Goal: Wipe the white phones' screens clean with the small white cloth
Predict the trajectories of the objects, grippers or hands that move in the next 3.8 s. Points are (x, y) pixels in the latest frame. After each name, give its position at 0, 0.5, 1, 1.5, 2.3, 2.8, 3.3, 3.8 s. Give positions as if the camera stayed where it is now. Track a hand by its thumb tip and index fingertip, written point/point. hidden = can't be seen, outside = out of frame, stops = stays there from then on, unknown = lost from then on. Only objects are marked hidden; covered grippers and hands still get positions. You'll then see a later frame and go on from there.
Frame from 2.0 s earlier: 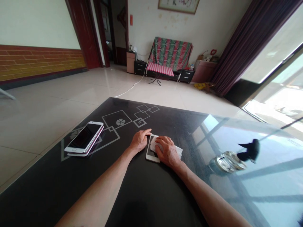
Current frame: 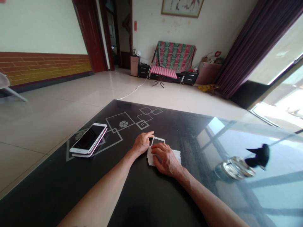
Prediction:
small white cloth: (164, 158) (166, 156) (168, 154) (167, 156) (169, 154) (166, 157) (169, 150) (166, 156)
right hand: (156, 156)/(151, 154) (158, 152)/(154, 151) (160, 150)/(156, 149) (159, 153)/(155, 152) (161, 151)/(155, 149) (156, 154)/(153, 152) (161, 147)/(156, 143) (157, 152)/(153, 150)

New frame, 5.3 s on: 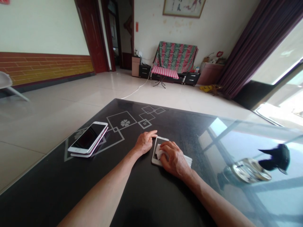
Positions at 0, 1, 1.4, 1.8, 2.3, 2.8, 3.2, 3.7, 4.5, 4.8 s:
small white cloth: (174, 159) (175, 162) (176, 153) (171, 148) (169, 148) (167, 163) (180, 160) (167, 160) (170, 161) (176, 161)
right hand: (165, 154)/(159, 153) (165, 159)/(162, 160) (167, 149)/(161, 147) (163, 148)/(156, 142) (159, 150)/(155, 142) (157, 162)/(149, 163) (166, 154)/(161, 157) (158, 161)/(150, 157) (166, 167)/(157, 159) (168, 165)/(161, 159)

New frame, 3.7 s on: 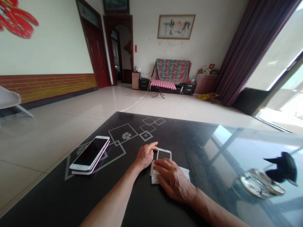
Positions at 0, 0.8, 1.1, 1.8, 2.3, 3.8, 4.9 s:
small white cloth: (169, 175) (173, 176) (180, 175) (182, 167) (173, 176) (172, 163) (172, 167)
right hand: (161, 176)/(152, 171) (169, 183)/(159, 174) (171, 181)/(164, 174) (175, 167)/(167, 163) (167, 179)/(156, 171) (167, 170)/(160, 162) (168, 171)/(160, 167)

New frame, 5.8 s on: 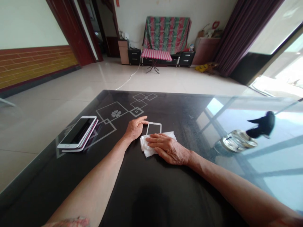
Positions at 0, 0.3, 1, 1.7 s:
small white cloth: (158, 143) (164, 136) (159, 136) (168, 136)
right hand: (156, 149)/(147, 146) (160, 139)/(153, 136) (156, 142)/(148, 136) (163, 139)/(159, 141)

